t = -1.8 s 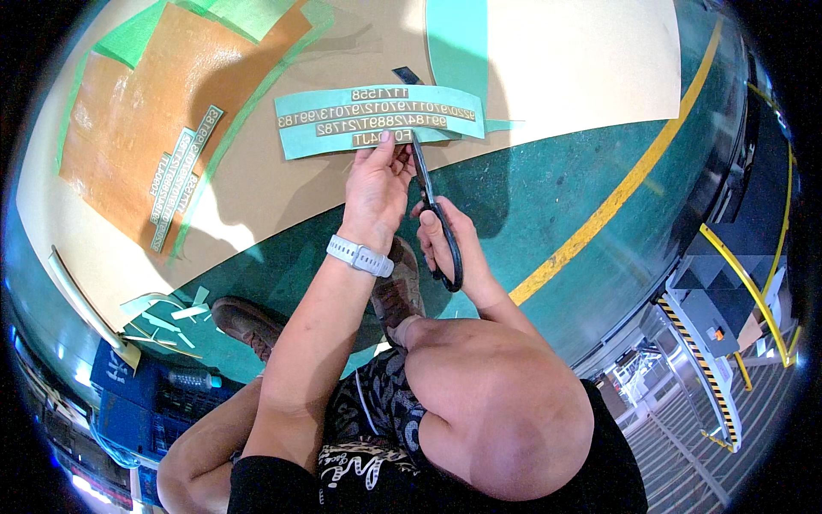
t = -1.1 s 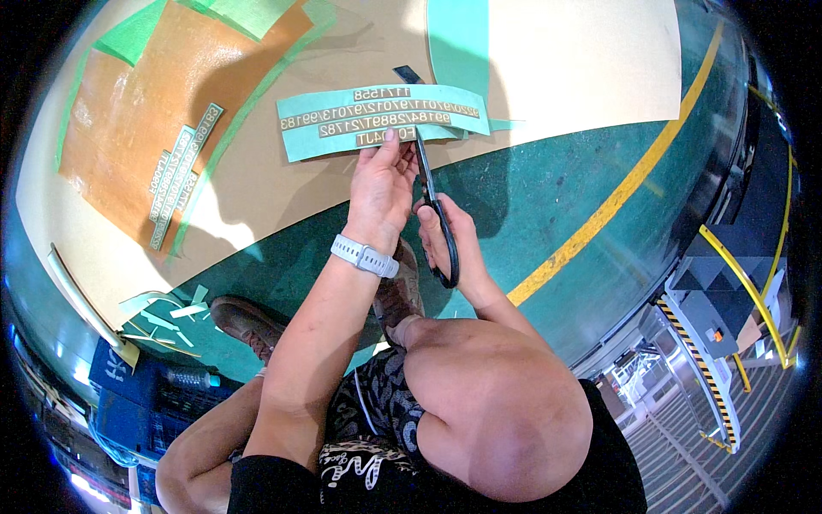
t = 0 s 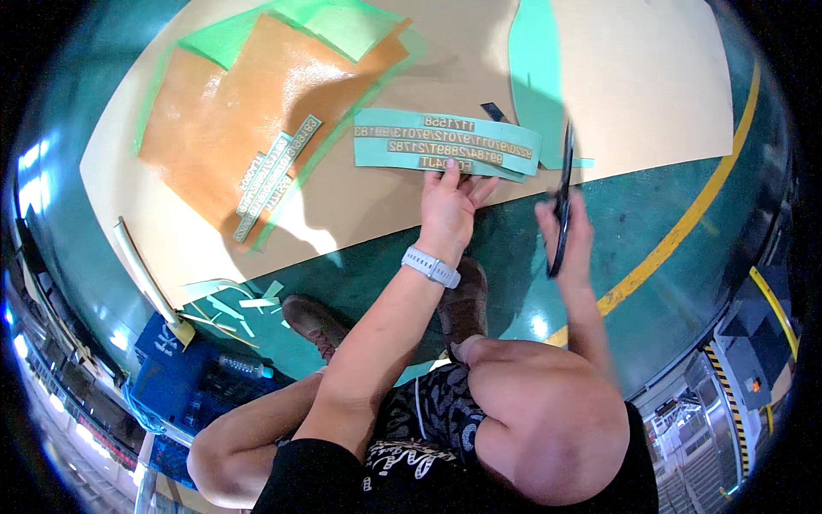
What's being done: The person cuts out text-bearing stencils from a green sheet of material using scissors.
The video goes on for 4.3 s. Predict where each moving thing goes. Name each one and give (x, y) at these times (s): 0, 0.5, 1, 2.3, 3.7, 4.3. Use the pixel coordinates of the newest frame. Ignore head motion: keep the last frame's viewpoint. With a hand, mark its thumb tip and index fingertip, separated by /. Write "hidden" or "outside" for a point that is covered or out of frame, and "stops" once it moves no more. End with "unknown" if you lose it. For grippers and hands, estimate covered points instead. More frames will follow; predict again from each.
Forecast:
green stencil sheet with numbers: (446, 140) (436, 143) (445, 142) (448, 125) (415, 174) (419, 174)
black scissors: (563, 203) (532, 167) (532, 156) (534, 140) (489, 237) (491, 236)
green offcut strip: (498, 171) (478, 186) (472, 200) hidden hidden hidden
left hand: (455, 157)/(457, 149) (436, 156)/(437, 151) (436, 151)/(442, 154) (437, 129)/(466, 128) (425, 176)/(440, 164) (429, 175)/(443, 164)
right hand: (541, 210)/(553, 196) (513, 169)/(534, 152) (511, 166)/(526, 146) (521, 157)/(520, 122) (483, 237)/(480, 251) (486, 236)/(477, 246)

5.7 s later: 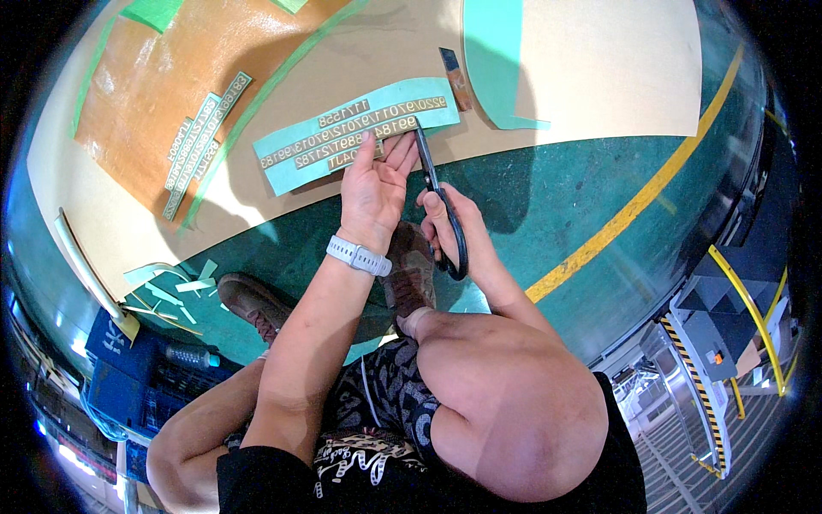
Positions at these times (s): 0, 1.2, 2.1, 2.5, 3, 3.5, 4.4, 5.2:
green stencil sheet with numbers: (353, 130) (354, 134) (334, 149) (327, 152) (318, 156) stops
black scissors: (435, 193) (438, 193) (471, 227) (462, 228) (458, 233) (454, 229) stops
left hand: (367, 131)/(384, 121) (368, 135)/(386, 125) (339, 156)/(353, 142) (329, 164)/(350, 150) stops
right hand: (423, 194)/(430, 217) (421, 194)/(429, 212) (469, 242)/(469, 245) (457, 246)/(464, 246) (454, 259)/(466, 250) (455, 260)/(457, 245) (460, 258)/(466, 240) (462, 259)/(465, 240)

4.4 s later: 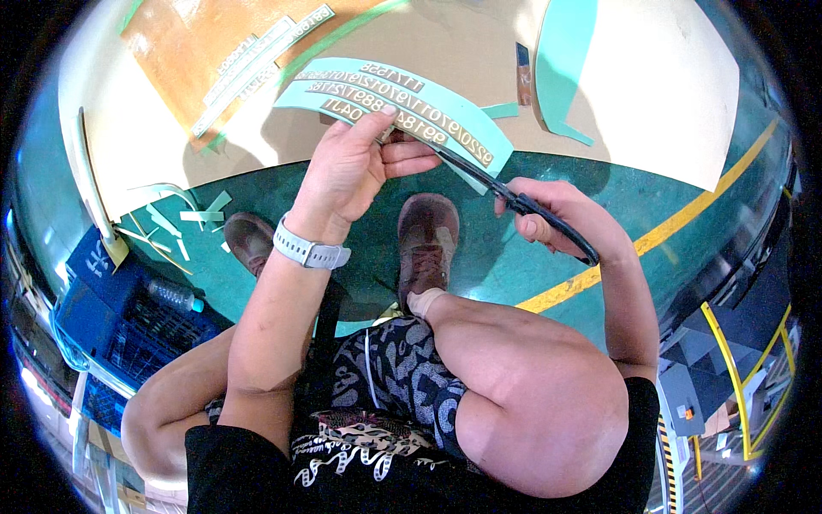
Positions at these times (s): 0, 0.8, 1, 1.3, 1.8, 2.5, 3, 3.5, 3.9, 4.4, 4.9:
green stencil sheet with numbers: (392, 100) (391, 103) (391, 103) (392, 103) (390, 99) (434, 64) (410, 61) (417, 59) stops
black scissors: (512, 199) (510, 197) (510, 196) (510, 194) (515, 223) (528, 86) (512, 105) (476, 210) stops
left hand: (388, 106)/(412, 106) (393, 109)/(415, 105) (393, 110)/(416, 107) (392, 111)/(415, 109) (394, 106)/(416, 102) (427, 79)/(441, 82) (432, 114)/(435, 110) (441, 134)/(441, 131) (445, 136)/(447, 131) stops
right hand: (511, 226)/(510, 217) (518, 223)/(508, 217) (512, 223)/(512, 214) (503, 224)/(517, 214) (516, 273)/(503, 226) (488, 101)/(497, 70) (482, 112)/(493, 97) (467, 221)/(462, 212) (462, 201)/(457, 206) (465, 201)/(459, 208) (469, 208)/(459, 206)

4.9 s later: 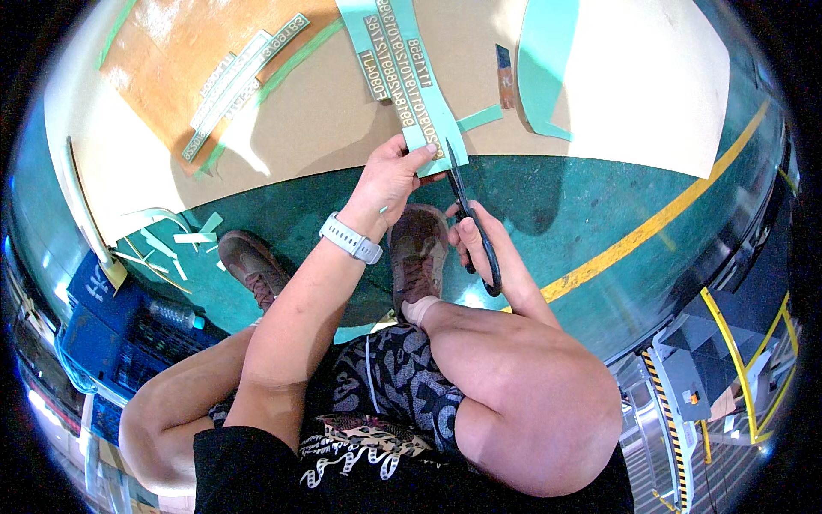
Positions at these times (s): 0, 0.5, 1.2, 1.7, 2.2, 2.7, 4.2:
right hand: (459, 219)/(450, 215) (457, 220)/(453, 226) (461, 219)/(457, 227) (464, 219)/(458, 228) (461, 220)/(461, 232) (457, 220)/(463, 239) (453, 210)/(457, 228)

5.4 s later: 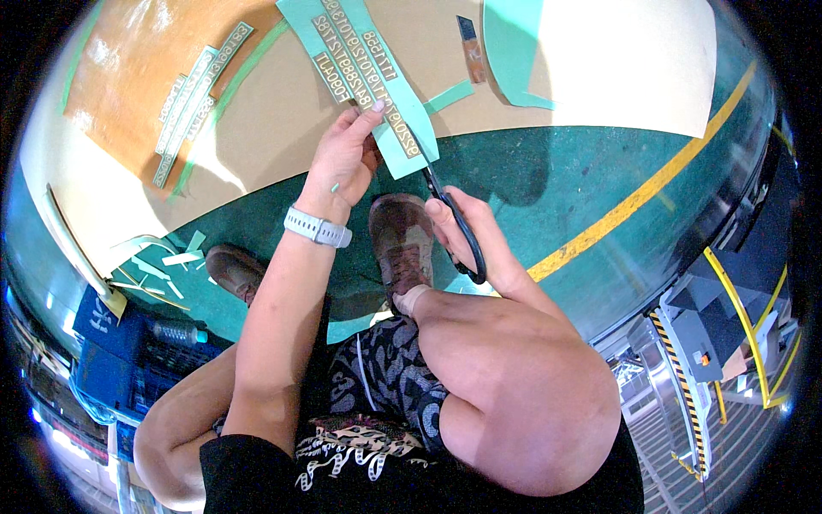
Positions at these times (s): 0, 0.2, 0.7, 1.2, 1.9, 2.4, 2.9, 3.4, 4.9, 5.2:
black scissors: (442, 200) (441, 199) (441, 192) (440, 189) (439, 186) (437, 184) (437, 180) (435, 181) (427, 170) (428, 171)
right hand: (425, 204)/(433, 216) (426, 204)/(434, 216) (425, 198)/(436, 210) (421, 195)/(432, 203) (421, 190)/(428, 198) (418, 191)/(426, 199) (416, 184)/(424, 191) (411, 197)/(446, 182) (406, 173)/(417, 192) (405, 172)/(416, 191)

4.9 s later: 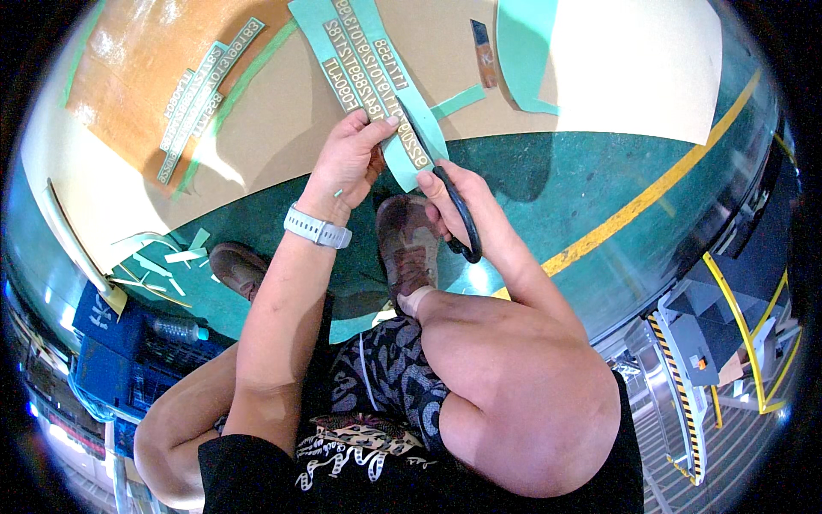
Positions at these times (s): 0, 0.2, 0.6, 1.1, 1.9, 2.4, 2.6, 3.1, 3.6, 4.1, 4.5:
green stencil sheet with numbers: (367, 75) (369, 74) (367, 74) (366, 76) (365, 71) (363, 70) (364, 71) (362, 70) (354, 83) (333, 106) (335, 106)
black scissors: (438, 173) (439, 174) (438, 171) (435, 169) (430, 167) (429, 167) (429, 167) (434, 189) (474, 173) (430, 167) (426, 164)
left hand: (394, 118)/(400, 111) (392, 118)/(399, 111) (392, 118)/(397, 110) (390, 121)/(395, 113) (384, 112)/(388, 101) (384, 114)/(387, 103) (384, 113)/(388, 101) (380, 118)/(382, 93) (369, 133)/(365, 117) (332, 157)/(330, 144) (336, 158)/(336, 144)
right hand: (417, 176)/(427, 194) (417, 175)/(426, 193) (415, 175)/(425, 192) (413, 172)/(430, 194) (408, 173)/(422, 189) (407, 174)/(419, 187) (406, 172)/(420, 184) (421, 204)/(428, 206) (471, 200)/(470, 182) (419, 194)/(436, 179) (415, 189)/(432, 181)

